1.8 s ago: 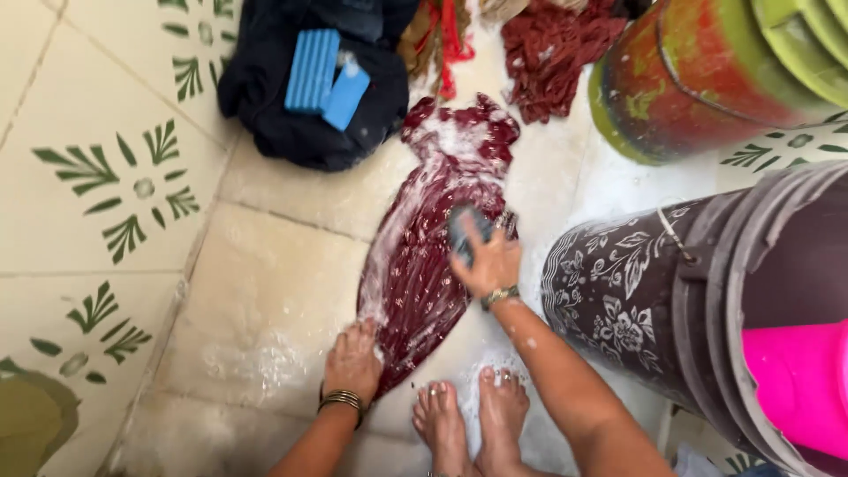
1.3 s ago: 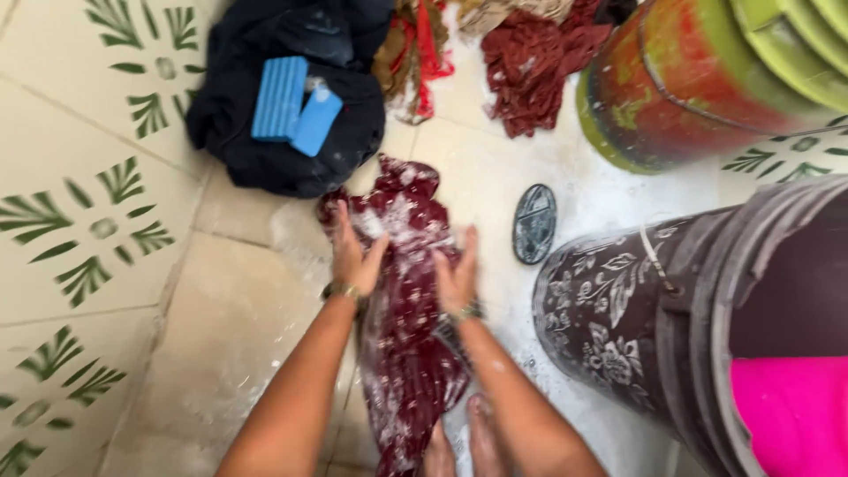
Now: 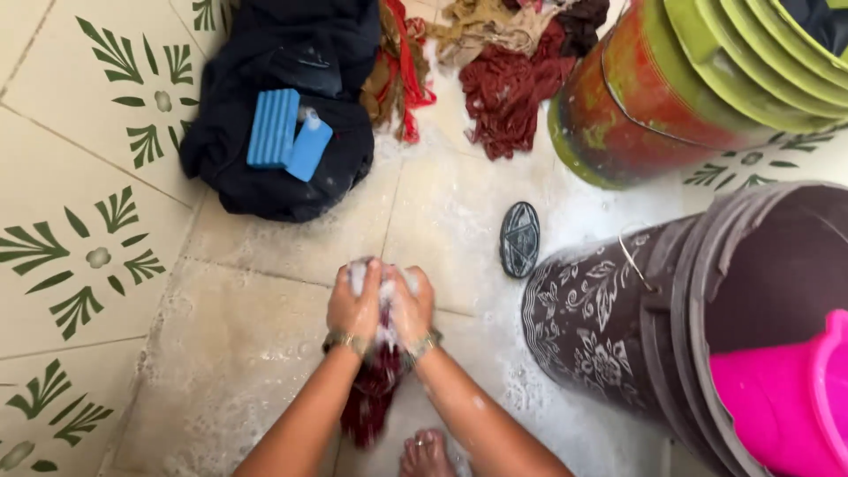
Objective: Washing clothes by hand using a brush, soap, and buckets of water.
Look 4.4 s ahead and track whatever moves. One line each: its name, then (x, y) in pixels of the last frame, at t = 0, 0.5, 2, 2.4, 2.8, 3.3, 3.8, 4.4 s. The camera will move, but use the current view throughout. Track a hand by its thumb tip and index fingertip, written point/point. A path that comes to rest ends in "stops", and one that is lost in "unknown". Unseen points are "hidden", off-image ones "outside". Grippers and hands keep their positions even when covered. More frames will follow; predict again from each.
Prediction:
maroon patterned garment: (376, 344) (369, 357) (370, 429) (370, 411) (413, 441) (444, 471) (411, 377) (413, 367)
pink plastic mug: (784, 401) (784, 401) (784, 401) (784, 401) (784, 401) (751, 368) outside (414, 284)
left hand: (375, 265)/(357, 266) (336, 273)/(343, 284) (339, 361)/(337, 359) (339, 396)/(335, 389) (351, 430)/(349, 420) (429, 375)/(422, 368) (379, 329)/(382, 319) (416, 367)/(396, 333)
right hand: (394, 271)/(398, 277) (368, 285)/(371, 289) (355, 419)/(347, 350) (379, 401)/(369, 365) (451, 453)/(448, 405) (672, 382)/(695, 346) outside/(741, 396) (472, 246)/(464, 244)

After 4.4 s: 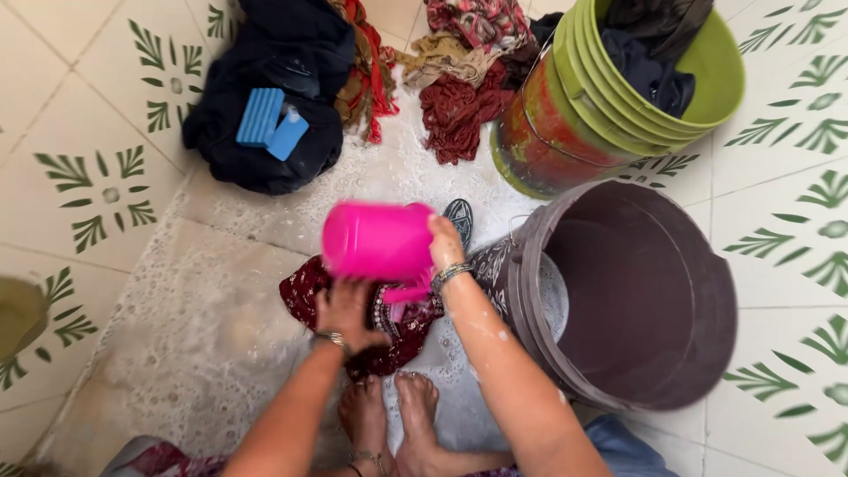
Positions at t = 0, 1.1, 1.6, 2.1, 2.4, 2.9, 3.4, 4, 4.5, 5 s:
maroon patterned garment: (371, 315) (680, 105) (564, 241) (536, 273) (539, 290) (557, 334) (532, 287) (532, 339) (562, 305) (541, 337)
pink plastic mug: (379, 244) (367, 207) stops
left hand: (373, 315)/(361, 286) (708, 105)/(683, 38) (584, 238)/(543, 207) (568, 294)/(552, 283) (596, 316)/(583, 295) (575, 277)/(585, 259) (571, 291)/(578, 272) (571, 293)/(589, 264) (589, 289)/(621, 255) (571, 270)/(592, 257)
right hand: (431, 218)/(427, 219) (745, 181)/(638, 117) (582, 215)/(582, 209) (511, 283)/(510, 261) (499, 293)/(503, 279) (521, 286)/(519, 283) (512, 299)/(518, 276) (521, 285)/(519, 273) (514, 284)/(507, 275) (517, 275)/(509, 259)

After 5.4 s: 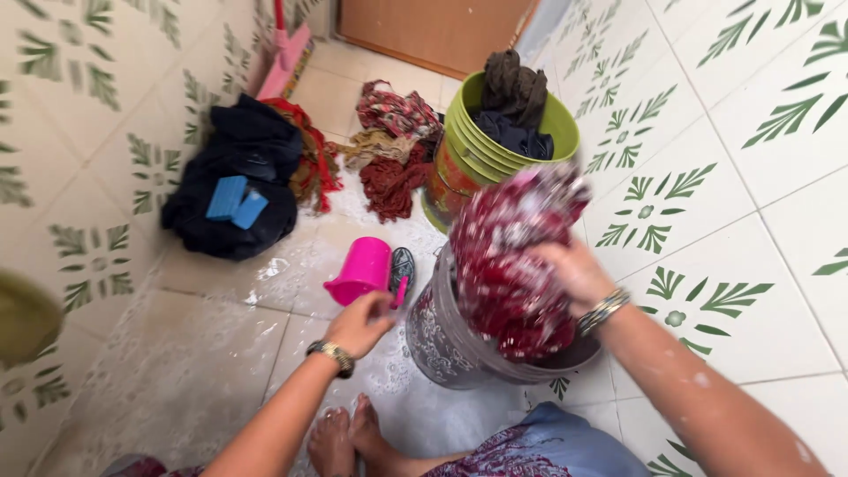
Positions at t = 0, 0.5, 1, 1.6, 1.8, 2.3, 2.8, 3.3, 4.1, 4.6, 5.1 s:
maroon patterned garment: (514, 262) (316, 303) (320, 427) (313, 389) (312, 389) (308, 405) (301, 409) (320, 466) (304, 404) (306, 447) (301, 461)
left hand: (394, 323)/(392, 301) (225, 332)/(242, 317) (278, 344)/(277, 357) (276, 330)/(263, 336) (286, 320)/(285, 327) (283, 307)/(285, 320) (286, 346)/(268, 347) (329, 469)/(314, 450) (289, 358)/(257, 352) (302, 449)/(283, 422) (274, 404)/(265, 402)
right hand: (529, 250)/(524, 230) (308, 306)/(315, 281) (325, 342)/(337, 345) (308, 331)/(319, 324) (305, 331)/(310, 331) (294, 316)/(298, 320) (295, 374)/(313, 338) outside/(319, 440) (294, 403)/(295, 343) outside/(300, 416) (282, 444)/(284, 401)

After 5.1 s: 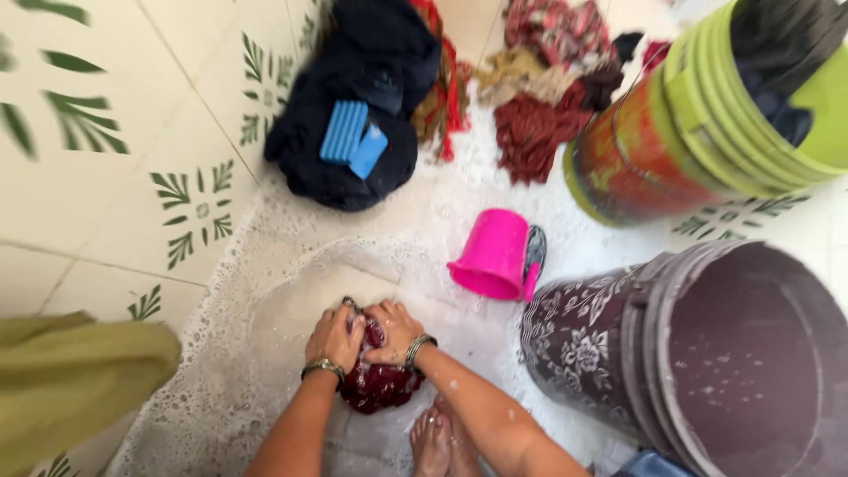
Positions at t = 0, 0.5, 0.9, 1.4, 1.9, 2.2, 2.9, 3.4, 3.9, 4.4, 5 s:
maroon patterned garment: (376, 364) (561, 41) (590, 34) stops
pink plastic mug: (492, 256) (492, 256) (492, 256) (508, 195) (568, 159) stops
ridged blue soap bar: (343, 131) (343, 131) (343, 131) (343, 131) (343, 131) (343, 131) (395, 225) (445, 306) (432, 313) (234, 335) (200, 336)
flat blue soap bar: (367, 151) (367, 151) (367, 151) (367, 151) (367, 151) (367, 151) (423, 226) (474, 294) (454, 300) (254, 341) (224, 343)
dark jeans with brown label: (342, 162) (342, 162) (342, 162) (342, 162) (342, 162) (342, 162) (369, 221) (414, 293) (411, 297) (263, 277) (239, 298)
left hand: (362, 318)/(350, 312) (496, 129)/(444, 50) (424, 253)/(394, 223) (366, 336)/(315, 294) (375, 359)/(315, 297) (374, 356)/(316, 292) (374, 357)/(318, 292) (342, 317)/(319, 290) (384, 272)/(365, 252) (236, 276)/(206, 231) (360, 345)/(348, 285)
right hand: (370, 361)/(368, 312) (589, 66)/outside (488, 176)/(514, 115) (532, 203)/(540, 183) (450, 180)/(480, 133) (332, 168)/(317, 105) (390, 301)/(390, 293) (421, 316)/(451, 274) (394, 333)/(434, 286) (236, 354)/(245, 308) (282, 206)/(281, 182)

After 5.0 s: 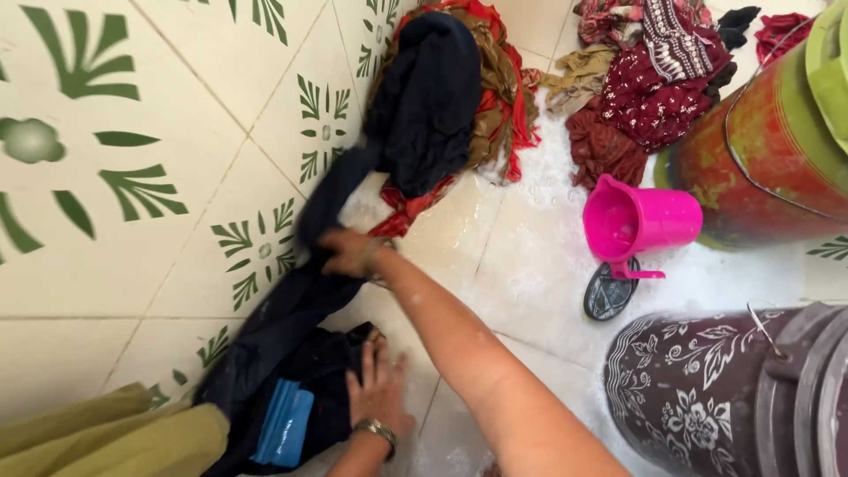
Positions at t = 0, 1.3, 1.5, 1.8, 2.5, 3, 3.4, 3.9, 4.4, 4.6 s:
pink plastic mug: (640, 220) (640, 220) (640, 220) (640, 220) (640, 220) (640, 220) (640, 220) (640, 220) (535, 216) (442, 300)
dark jeans with brown label: (292, 364) (247, 383) stops
navy elastic-waist trousers: (427, 99) (438, 386) (506, 450) outside outside hidden (522, 475) (466, 330) outside outside
left hand: (414, 420)/(400, 350) (381, 339)/(335, 289) (362, 333)/(340, 297) (486, 476)/(455, 379) outside/(719, 153) unknown
right hand: (333, 264)/(333, 238) (483, 395)/(488, 354) (652, 391)/(633, 342) (725, 395)/(735, 348) outside unknown

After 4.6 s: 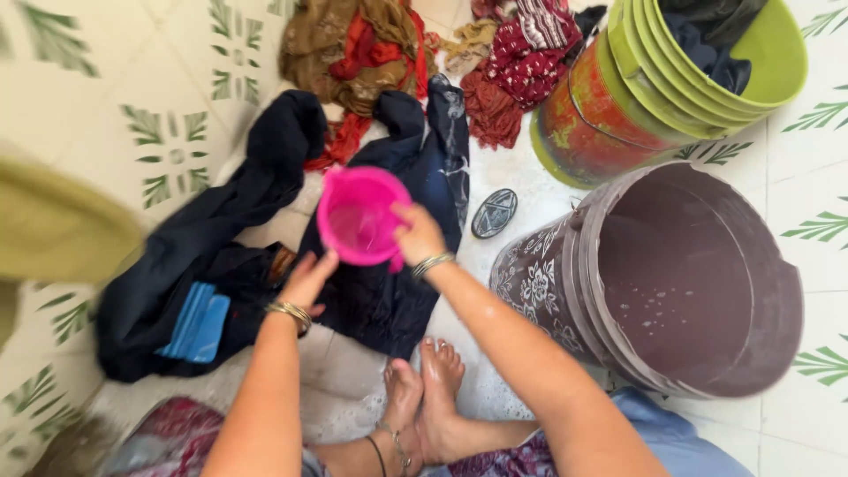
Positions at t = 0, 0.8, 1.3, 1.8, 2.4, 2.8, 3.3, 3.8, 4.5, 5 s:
pink plastic mug: (364, 216) (393, 263) (359, 247) stops
grey floral bucket: (656, 281) (640, 267) (610, 241) (532, 229) (507, 220) (537, 214) (538, 194) (575, 200) (618, 211) (636, 205)
left hand: (338, 261)/(311, 258) (387, 267)/(354, 230) (527, 269)/(462, 232) (435, 263)/(388, 236) (403, 267)/(376, 230) (411, 267)/(380, 231) (411, 256)/(383, 230) (431, 268)/(399, 233) (444, 279)/(432, 265) (462, 273)/(448, 258)
right hand: (398, 229)/(394, 208) (749, 255)/(802, 235) (748, 243)/(770, 191) (651, 177)/(669, 148) (544, 195)/(599, 135) (516, 195)/(570, 125) (517, 196)/(553, 115) (490, 214)/(540, 120) (462, 241)/(497, 137) (431, 254)/(463, 141)

